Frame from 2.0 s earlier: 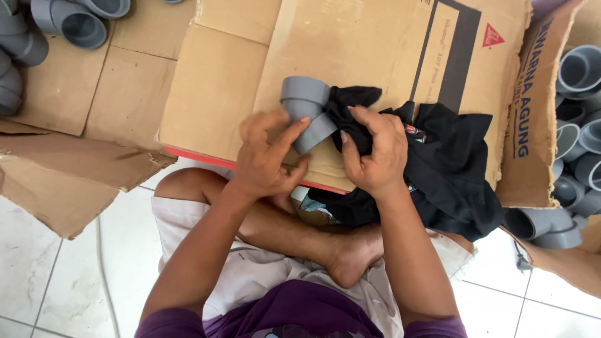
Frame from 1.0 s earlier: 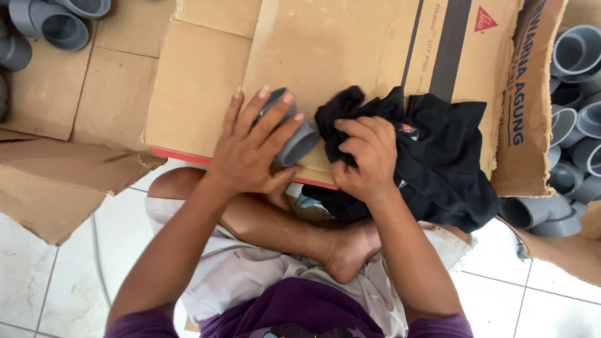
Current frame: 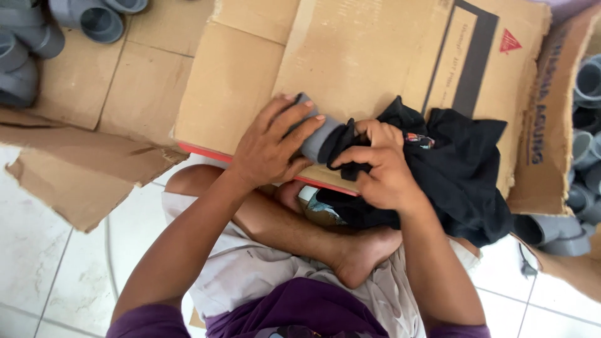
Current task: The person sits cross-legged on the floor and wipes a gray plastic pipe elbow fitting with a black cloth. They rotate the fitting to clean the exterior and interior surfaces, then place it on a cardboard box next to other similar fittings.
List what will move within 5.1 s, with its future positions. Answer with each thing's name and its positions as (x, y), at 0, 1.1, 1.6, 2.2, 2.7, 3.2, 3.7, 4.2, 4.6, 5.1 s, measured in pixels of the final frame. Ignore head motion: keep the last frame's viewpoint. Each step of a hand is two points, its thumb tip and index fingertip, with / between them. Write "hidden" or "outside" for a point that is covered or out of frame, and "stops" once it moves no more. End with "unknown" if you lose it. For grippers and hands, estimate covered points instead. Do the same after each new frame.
gray plastic pipe elbow fitting: (312, 129) (310, 129) (312, 128) (309, 133) (310, 129) (310, 130) (309, 130) (309, 134) (309, 140) (309, 143)
left hand: (318, 163)/(321, 118) (322, 157)/(325, 118) (317, 158)/(323, 119) (324, 159)/(325, 122) (321, 155)/(320, 120) (316, 144)/(321, 120) (324, 156)/(324, 122) (313, 145)/(320, 136) (313, 166)/(324, 119) (315, 165)/(330, 123)
right hand: (347, 164)/(335, 160) (338, 187)/(319, 153) (347, 192)/(322, 159) (357, 171)/(345, 137) (354, 182)/(347, 174) (367, 156)/(380, 126) (334, 161)/(325, 138) (326, 185)/(317, 170) (341, 165)/(331, 144) (334, 181)/(318, 164)

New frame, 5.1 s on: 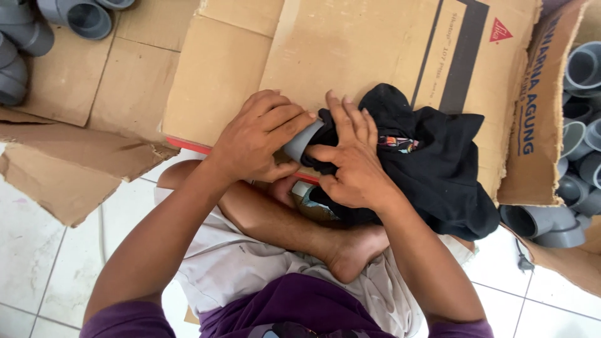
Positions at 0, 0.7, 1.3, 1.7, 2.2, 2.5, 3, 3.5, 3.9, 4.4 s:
gray plastic pipe elbow fitting: (296, 135) (301, 138) (298, 132) (300, 140) (290, 129) (285, 130) (283, 133) (281, 132) (278, 132) (287, 138)
black cloth with colorful print: (416, 163) (418, 162) (420, 161) (417, 162) (413, 161) (412, 157) (397, 158) stops
left hand: (303, 157)/(316, 114) (309, 161)/(315, 121) (275, 150)/(300, 111) (287, 156)/(316, 120) (296, 139)/(284, 112) (300, 136)/(277, 114) (299, 151)/(285, 107) (299, 145)/(285, 108) (302, 148)/(276, 105) (302, 152)/(285, 115)
right hand: (323, 173)/(306, 157) (333, 177)/(305, 159) (341, 159)/(323, 134) (325, 174)/(311, 156) (324, 146)/(311, 128) (329, 149)/(348, 125) (321, 145)/(333, 124) (312, 159)/(290, 141) (317, 153)/(296, 138) (311, 171)/(290, 148)

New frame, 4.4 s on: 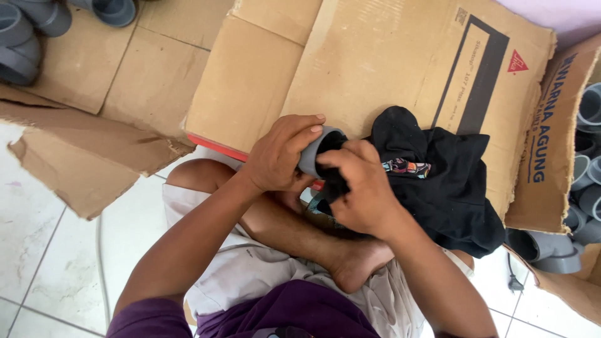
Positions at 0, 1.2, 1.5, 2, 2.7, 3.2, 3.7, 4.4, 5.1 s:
gray plastic pipe elbow fitting: (318, 150) (320, 142) (319, 142) (326, 145) (323, 140) (327, 152) (331, 140) (320, 151) (326, 153)
left hand: (330, 165)/(321, 128) (329, 157)/(325, 133) (327, 158)/(329, 135) (334, 158)/(332, 134) (317, 152)/(335, 140) (337, 173)/(334, 136) (327, 153)/(342, 143) (326, 160)/(343, 138) (331, 186)/(324, 125)
right hand: (336, 184)/(320, 160) (340, 167)/(335, 157) (334, 174)/(329, 169) (337, 171)/(331, 164) (331, 173)/(325, 165) (353, 171)/(351, 173) (336, 174)/(342, 168) (324, 195)/(325, 173) (379, 156)/(370, 130)

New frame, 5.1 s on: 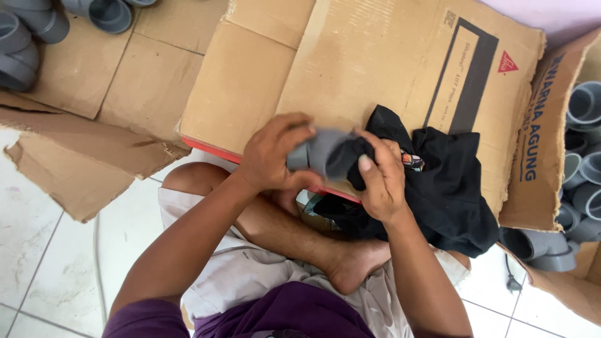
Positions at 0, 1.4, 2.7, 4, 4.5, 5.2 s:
gray plastic pipe elbow fitting: (317, 154) (307, 145) (321, 148) (315, 143) stops
black cloth with colorful print: (423, 182) (411, 173) (426, 179) (428, 178) (426, 177) (423, 178)
left hand: (323, 187)/(315, 127) (324, 168)/(319, 125) (323, 161)/(313, 149) (325, 152)/(331, 139) (331, 174)/(330, 150) (329, 173)/(325, 156)
right hand: (370, 156)/(360, 131) (327, 174)/(318, 168) (319, 170)/(356, 126) (340, 172)/(332, 151) (351, 156)/(350, 135) (332, 167)/(333, 144)

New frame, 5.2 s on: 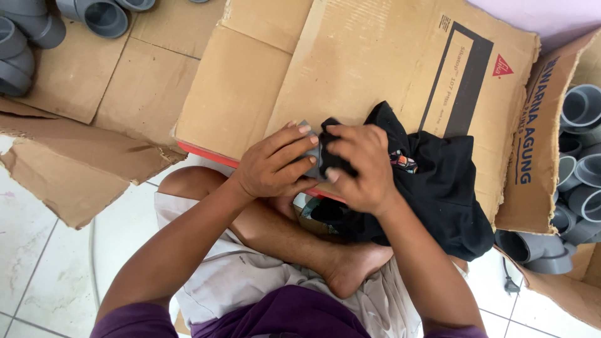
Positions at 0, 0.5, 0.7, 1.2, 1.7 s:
gray plastic pipe elbow fitting: (310, 150) (305, 144) (302, 123) (303, 128) (311, 133)
black cloth with colorful print: (418, 183) (418, 177) (416, 173) (410, 174) (410, 174)
left hand: (325, 176)/(320, 160) (319, 177)/(288, 133) (320, 150)/(289, 107) (306, 146)/(280, 103) (310, 157)/(301, 109)
right hand: (327, 171)/(328, 148) (343, 150)/(342, 157) (353, 160)/(336, 148) (333, 147)/(344, 108) (315, 156)/(329, 104)

